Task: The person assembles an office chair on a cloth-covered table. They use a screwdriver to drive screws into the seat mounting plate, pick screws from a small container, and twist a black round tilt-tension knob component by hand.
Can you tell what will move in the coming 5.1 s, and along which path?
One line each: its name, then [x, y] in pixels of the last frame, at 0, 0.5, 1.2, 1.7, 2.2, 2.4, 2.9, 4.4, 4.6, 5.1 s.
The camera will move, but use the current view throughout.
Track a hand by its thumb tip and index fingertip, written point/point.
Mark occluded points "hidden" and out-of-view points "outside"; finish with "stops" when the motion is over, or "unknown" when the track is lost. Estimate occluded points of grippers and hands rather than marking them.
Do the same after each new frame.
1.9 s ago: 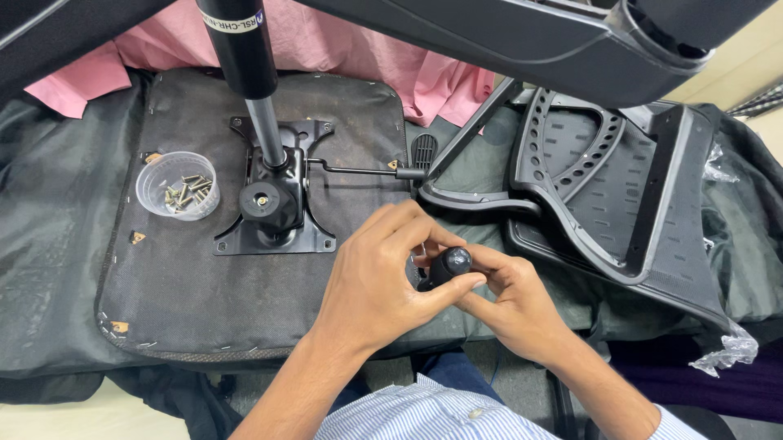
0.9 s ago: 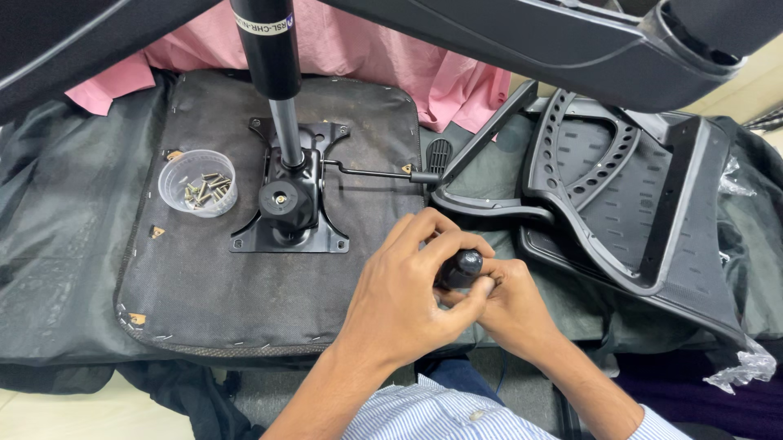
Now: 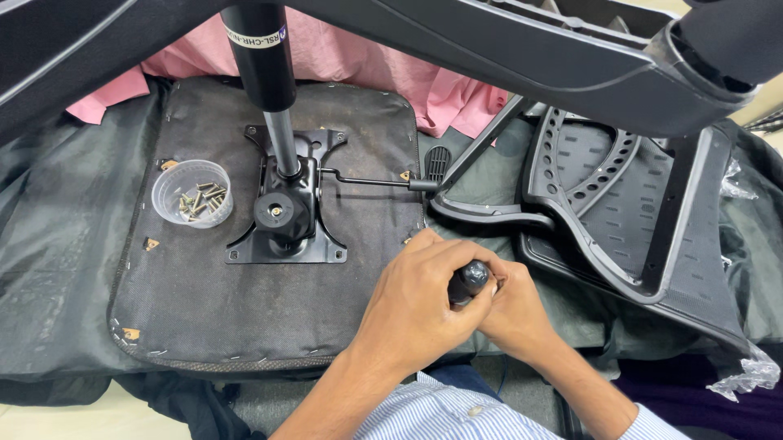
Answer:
black-handled screwdriver: [469, 280] [470, 275] [465, 269] [469, 271] [472, 270] [476, 271] [464, 256] [471, 292] [475, 303] [482, 291]
left hand: [492, 289]/[492, 272] [489, 288]/[480, 273] [481, 286]/[466, 264] [477, 286]/[464, 259] [480, 286]/[470, 265] [485, 285]/[470, 266] [472, 276]/[468, 230] [470, 313]/[465, 285] [465, 323]/[468, 299] [465, 318]/[474, 284]
right hand: [450, 299]/[448, 272] [457, 313]/[448, 295] [446, 297]/[443, 273] [448, 302]/[446, 284] [457, 308]/[447, 294] [455, 308]/[450, 292] [443, 297]/[441, 287] [427, 324]/[433, 293] stops

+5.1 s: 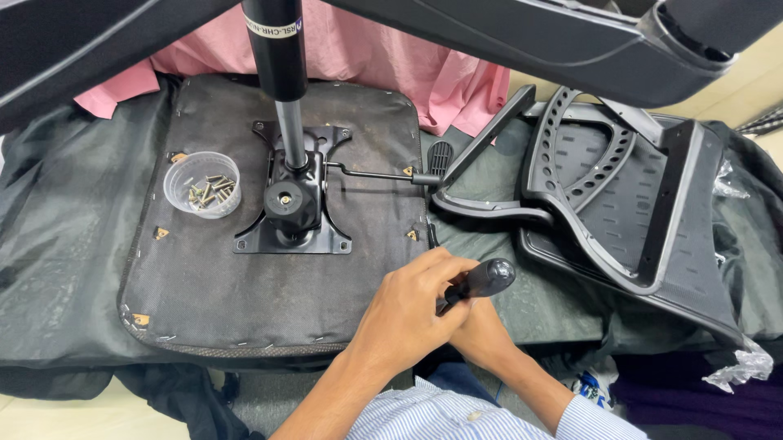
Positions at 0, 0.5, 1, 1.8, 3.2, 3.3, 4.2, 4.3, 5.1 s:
black-handled screwdriver: [481, 281] [472, 266] [468, 269] [464, 258] [477, 267] [479, 265] [459, 277] [456, 280] [462, 274]
left hand: [465, 303]/[474, 272] [462, 294]/[471, 248] [471, 294]/[465, 260] [457, 284]/[468, 242] [467, 296]/[463, 303] [472, 288]/[472, 273] [433, 315]/[435, 293] [434, 314]/[437, 289] [438, 315]/[429, 310]
right hand: [427, 314]/[433, 290] [454, 310]/[443, 279] [457, 305]/[444, 284] [464, 287]/[446, 253] [476, 248]/[498, 237] [470, 248]/[495, 237] [481, 254]/[457, 267] [470, 261]/[457, 261] [487, 248]/[454, 261]

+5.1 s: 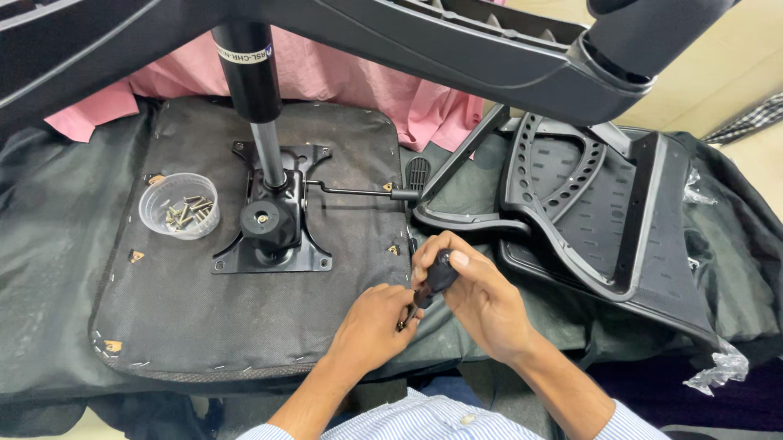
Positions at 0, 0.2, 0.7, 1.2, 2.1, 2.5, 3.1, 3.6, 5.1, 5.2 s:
black-handled screwdriver: [436, 277] [432, 277] [468, 262] [459, 261] [468, 280] [462, 287] [468, 283] [448, 276] [444, 291] [445, 293]
left hand: [419, 320]/[409, 315] [413, 323]/[410, 308] [486, 266]/[485, 251] [476, 262]/[466, 245] [487, 282]/[499, 267] [470, 268]/[488, 277] [457, 244]/[478, 288] [438, 243]/[450, 287] [405, 331]/[407, 314] [405, 331]/[405, 316]
right hand: [458, 251]/[428, 265] [453, 258]/[429, 258] [437, 304]/[427, 272] [415, 328]/[413, 308] [406, 319]/[408, 287] [407, 326]/[407, 302] [477, 277]/[468, 255] [457, 286]/[442, 248] [460, 278]/[447, 272] [458, 278]/[456, 271]

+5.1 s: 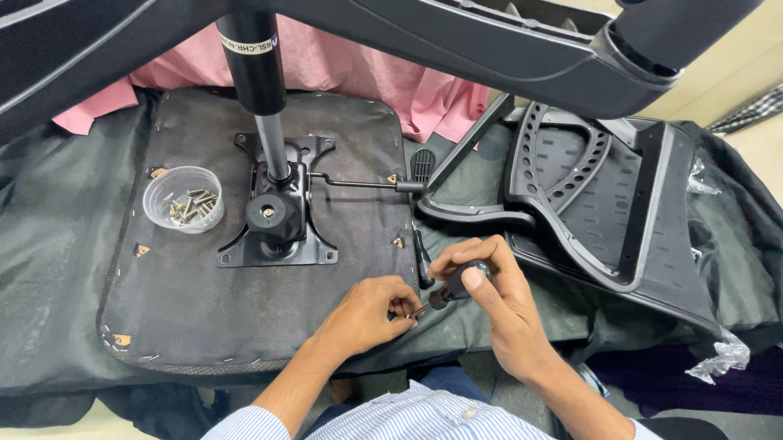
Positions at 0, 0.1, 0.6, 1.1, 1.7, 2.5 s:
left hand: [414, 326]/[415, 309] [414, 326]/[414, 310] [414, 324]/[414, 312] [413, 245]/[426, 240] [494, 283]/[500, 265] [481, 249]/[480, 274]
right hand: [471, 273]/[458, 266] [469, 272]/[467, 266] [481, 271]/[455, 269] [450, 280]/[440, 262] [419, 323]/[411, 295] [423, 334]/[417, 293]

